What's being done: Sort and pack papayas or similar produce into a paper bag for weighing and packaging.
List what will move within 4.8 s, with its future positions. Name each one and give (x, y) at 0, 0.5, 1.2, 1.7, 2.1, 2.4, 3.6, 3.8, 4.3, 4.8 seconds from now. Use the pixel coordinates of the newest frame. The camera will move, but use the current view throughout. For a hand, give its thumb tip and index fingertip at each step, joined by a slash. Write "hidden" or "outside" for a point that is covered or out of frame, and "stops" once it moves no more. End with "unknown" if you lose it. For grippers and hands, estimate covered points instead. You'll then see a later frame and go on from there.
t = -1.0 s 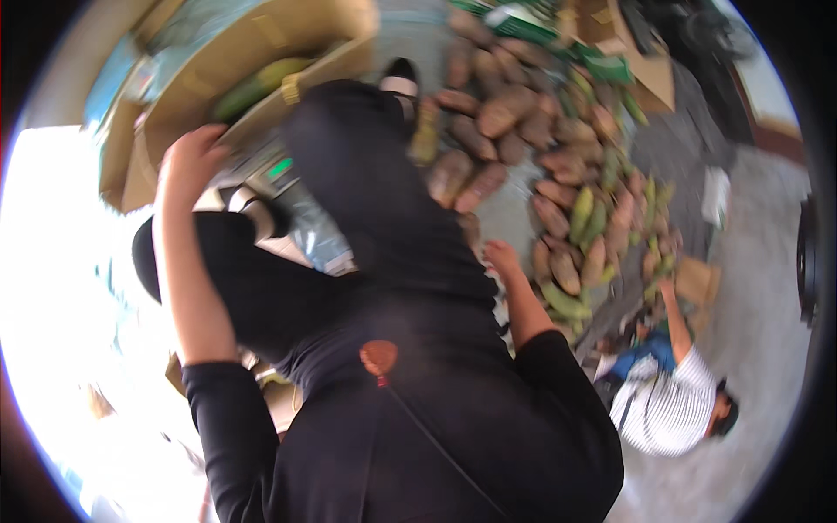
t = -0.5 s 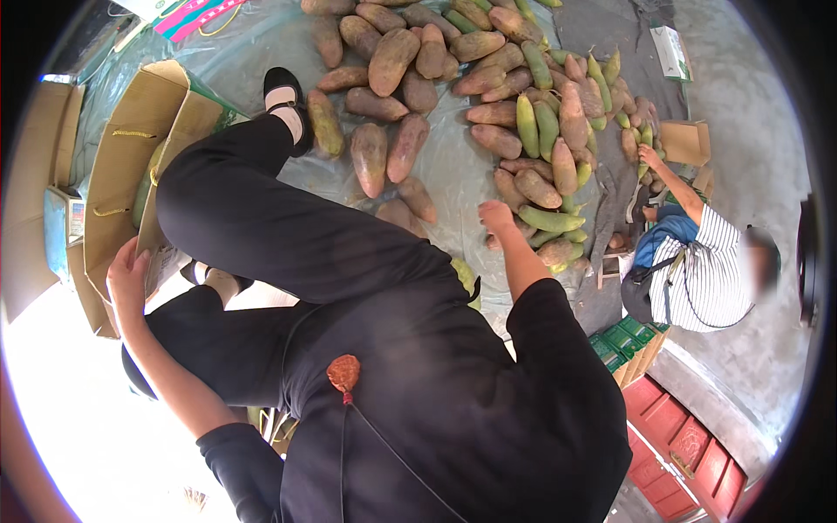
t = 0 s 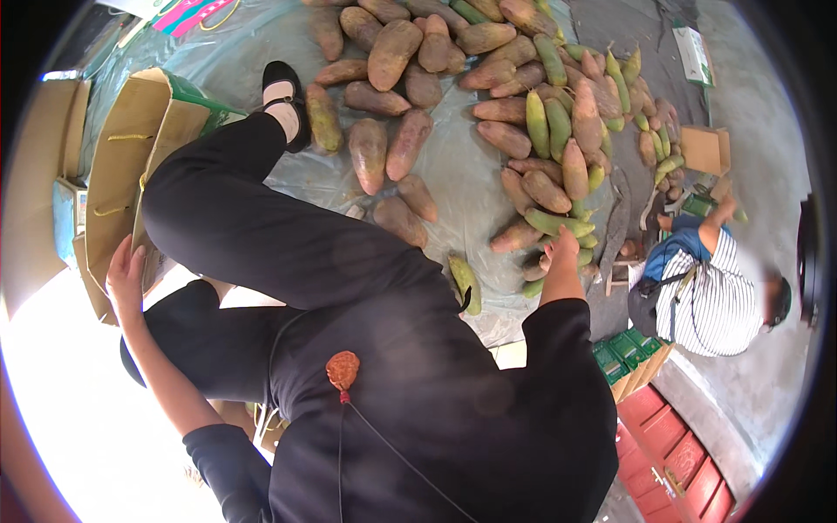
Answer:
long green papaya-like fruit: (557, 224) (553, 220) (524, 202) (416, 84) (70, 114) (71, 215) hidden hidden hidden hidden
left hand: (138, 249)/(129, 236) (140, 253)/(131, 241) (147, 250)/(139, 242) (141, 244)/(140, 237) (139, 245)/(139, 238) (139, 246)/(141, 243) (139, 246)/(139, 240) (132, 248)/(129, 240) (104, 274)/(104, 289) (126, 273)/(132, 283)
right hand: (563, 223)/(561, 229) (571, 215)/(561, 222) (532, 192)/(535, 200) (446, 87)/(463, 51) (111, 80)/(100, 43) (97, 189)/(66, 159) (428, 180)/(426, 171) (426, 175)/(424, 166) (253, 43)/(275, 44) (185, 57)/(199, 55)

